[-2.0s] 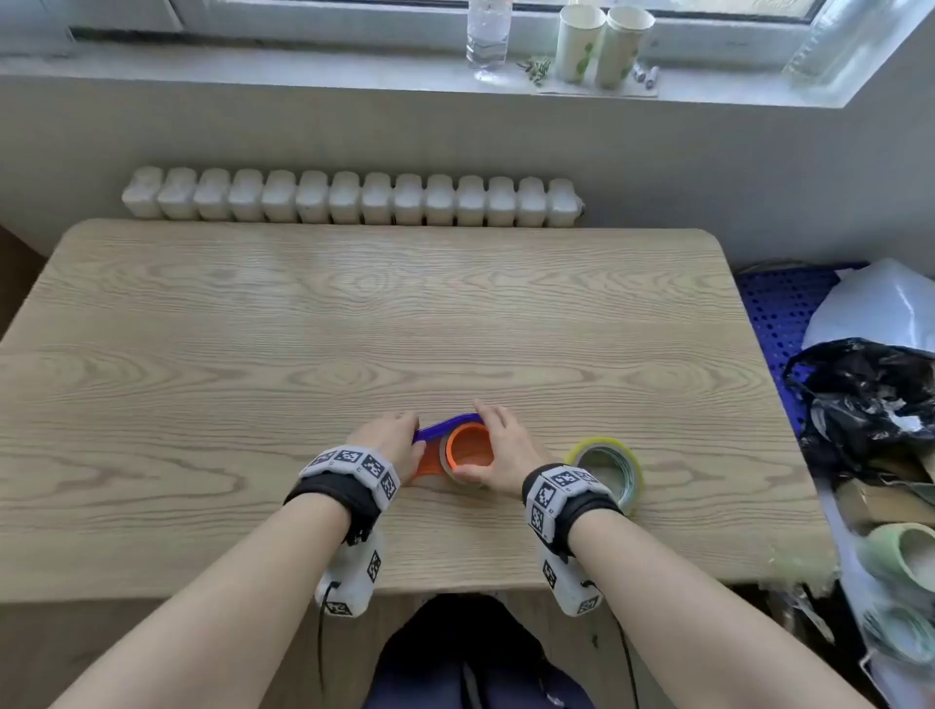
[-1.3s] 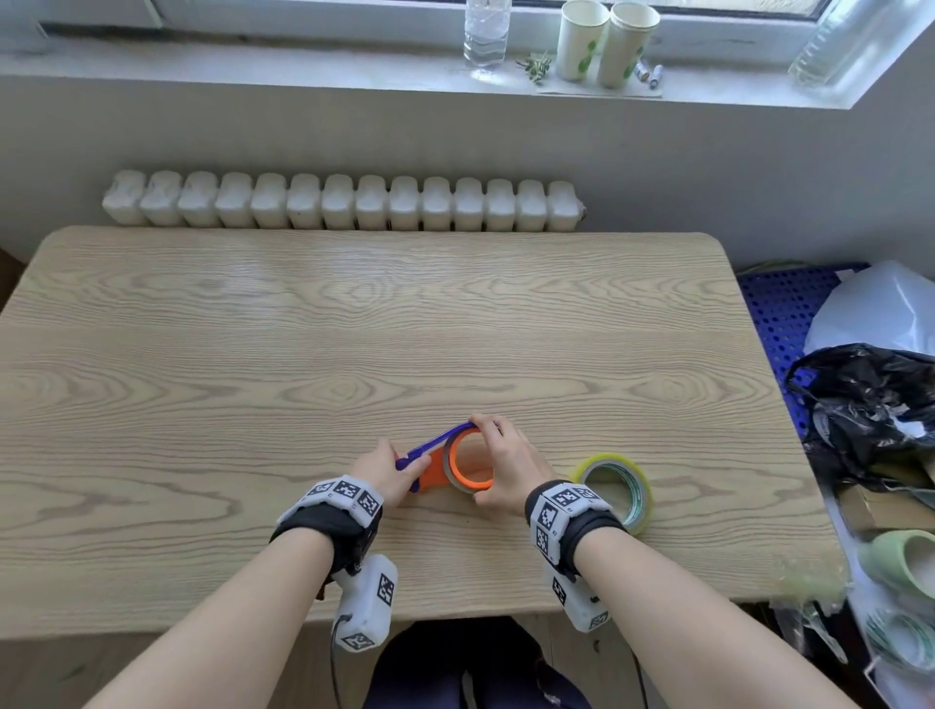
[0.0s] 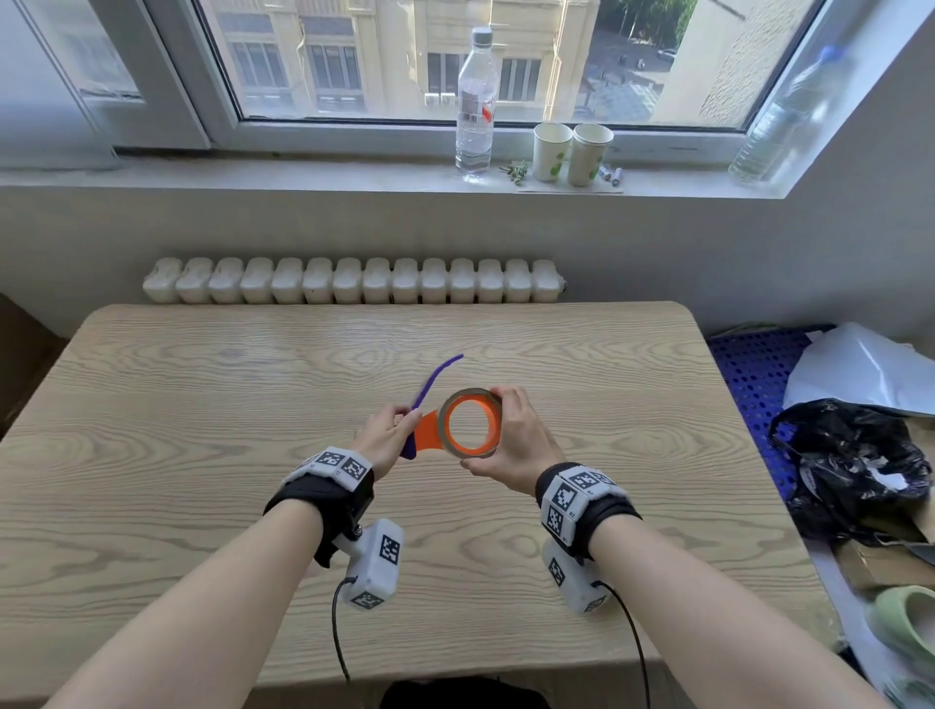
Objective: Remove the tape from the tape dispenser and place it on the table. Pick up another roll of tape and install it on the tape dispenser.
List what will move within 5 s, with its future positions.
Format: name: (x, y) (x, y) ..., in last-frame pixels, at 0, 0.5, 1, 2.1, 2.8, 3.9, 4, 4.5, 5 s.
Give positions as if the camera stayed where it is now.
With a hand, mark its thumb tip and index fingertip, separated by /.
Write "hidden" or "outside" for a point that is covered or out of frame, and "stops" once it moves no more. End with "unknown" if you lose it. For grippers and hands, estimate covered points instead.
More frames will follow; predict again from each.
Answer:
orange and purple tape dispenser: (437, 421) (402, 414) (430, 433) (505, 466) (502, 417) (494, 387) (493, 387) (496, 360) (502, 313)
thin brownish tape roll: (470, 422) (511, 428) (494, 483) (499, 490) stops
yellow tape roll: (585, 530) (585, 530) (585, 530) (615, 540) (580, 411) (548, 400) (546, 402) (541, 392) (523, 355)
left hand: (428, 403)/(419, 417) (372, 400)/(372, 423) (402, 418)/(406, 440) (480, 444)/(483, 466) (483, 400)/(479, 411) (481, 363)/(491, 354) (481, 363)/(488, 356) (458, 296)/(468, 326) (503, 350)/(524, 341)
right hand: (462, 460)/(491, 386) (497, 458)/(533, 400) (487, 512)/(507, 457) (567, 569)/(606, 500) (527, 430)/(571, 360) (508, 403)/(532, 332) (529, 388)/(527, 336) (535, 363)/(538, 351) (517, 354)/(514, 353)

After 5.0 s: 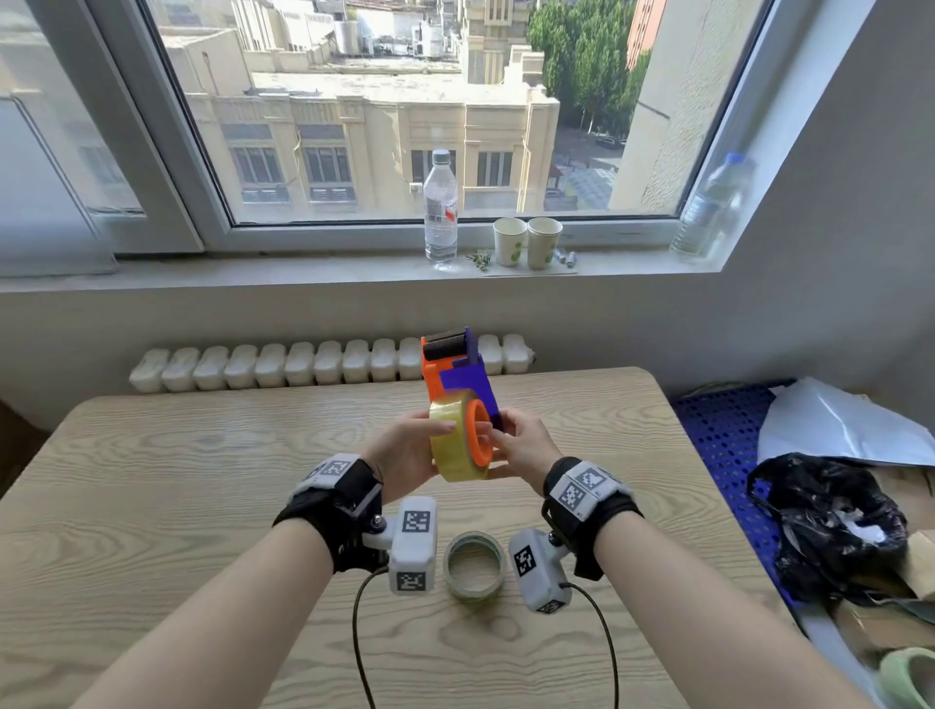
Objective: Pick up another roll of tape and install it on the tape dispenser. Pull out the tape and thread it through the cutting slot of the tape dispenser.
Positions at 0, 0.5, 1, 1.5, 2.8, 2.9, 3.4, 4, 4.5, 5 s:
left hand: (460, 427)/(480, 416) (452, 386)/(474, 404) (450, 400)/(477, 409) (455, 413)/(481, 409) (457, 400)/(486, 409) (452, 392)/(481, 407) (455, 392)/(485, 406) (474, 433)/(485, 407) (475, 438)/(484, 425) (469, 419)/(479, 427)
right hand: (478, 428)/(477, 427) (464, 390)/(459, 418) (458, 383)/(454, 412) (464, 381)/(472, 417) (467, 378)/(470, 414) (462, 395)/(459, 415) (466, 382)/(465, 408) (476, 377)/(478, 413) (458, 406)/(447, 397) (462, 396)/(457, 400)

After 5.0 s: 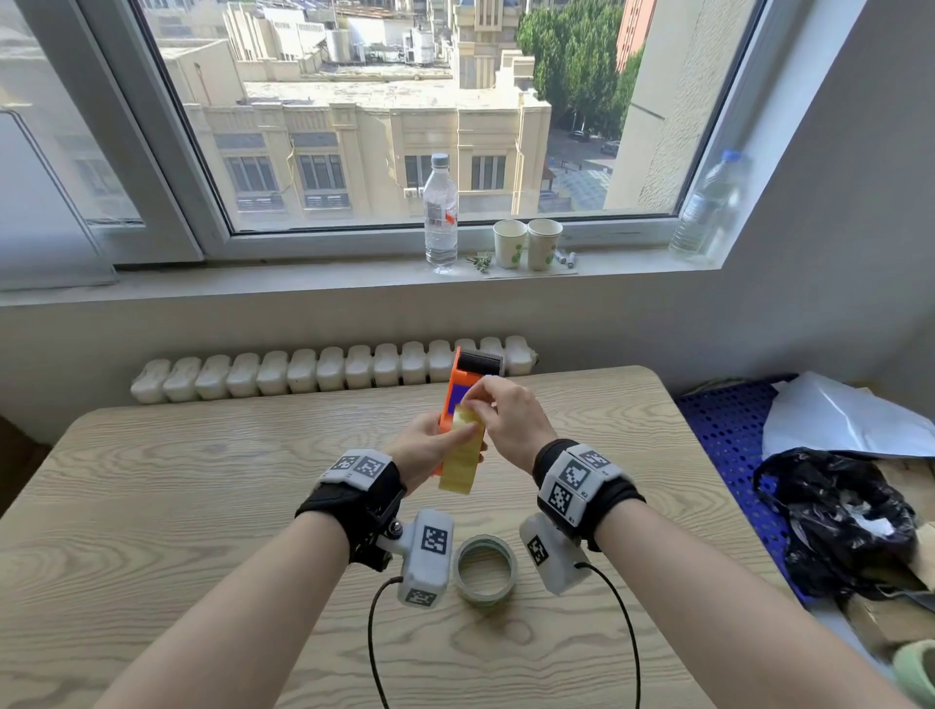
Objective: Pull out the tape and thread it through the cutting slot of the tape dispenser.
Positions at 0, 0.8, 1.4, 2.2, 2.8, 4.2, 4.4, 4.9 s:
orange and purple tape dispenser: (462, 401) (460, 430) (463, 436) (462, 428) (464, 434) (456, 419) (461, 414) (474, 403)
yellow tape roll: (463, 449) (431, 466) (428, 476) (426, 462) (428, 470) (433, 458) (442, 454) (457, 441)
left hand: (478, 422)/(488, 429) (469, 429)/(460, 456) (468, 431)/(457, 461) (469, 432)/(452, 457) (472, 438)/(459, 462) (450, 407)/(451, 445) (450, 391)/(452, 439) (464, 415)/(473, 432)
right hand: (471, 399)/(466, 404) (473, 395)/(465, 392) (485, 381)/(481, 382) (506, 369)/(499, 375) (493, 393)/(501, 381) (458, 462)/(455, 431) (462, 454)/(462, 428) (469, 439)/(473, 436)

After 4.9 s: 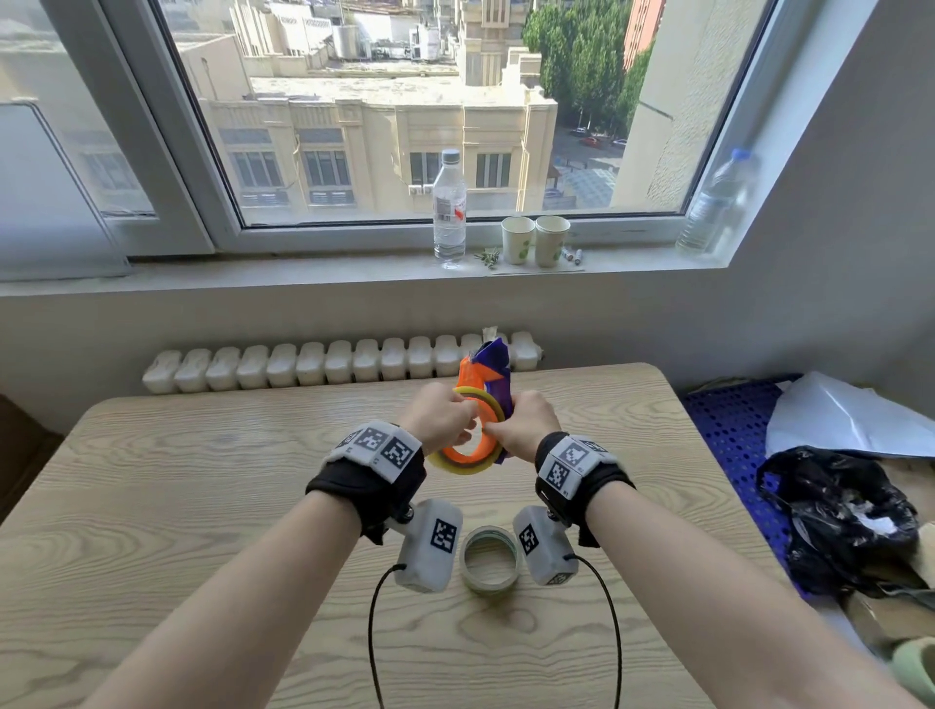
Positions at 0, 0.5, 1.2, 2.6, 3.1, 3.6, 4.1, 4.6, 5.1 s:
orange and purple tape dispenser: (484, 395) (460, 386) (442, 403) (452, 424) (441, 435) (445, 432) (435, 472) (421, 528) (420, 538)
yellow tape roll: (466, 431) (438, 423) (436, 459) (394, 477) (393, 487) (398, 487) (397, 494) (382, 537) (384, 542)
left hand: (473, 406)/(482, 423) (480, 387)/(479, 418) (458, 401)/(461, 413) (462, 417)/(449, 439) (450, 424)/(443, 449) (454, 427)/(451, 447) (431, 491)/(419, 491) (417, 555)/(397, 546) (416, 572)/(397, 556)
right hand: (478, 429)/(482, 427) (471, 432)/(463, 402) (484, 408)/(463, 400) (502, 368)/(497, 368) (477, 373)/(475, 368) (490, 371)/(490, 370) (495, 420)/(490, 422) (489, 506)/(485, 505) (501, 518)/(498, 517)

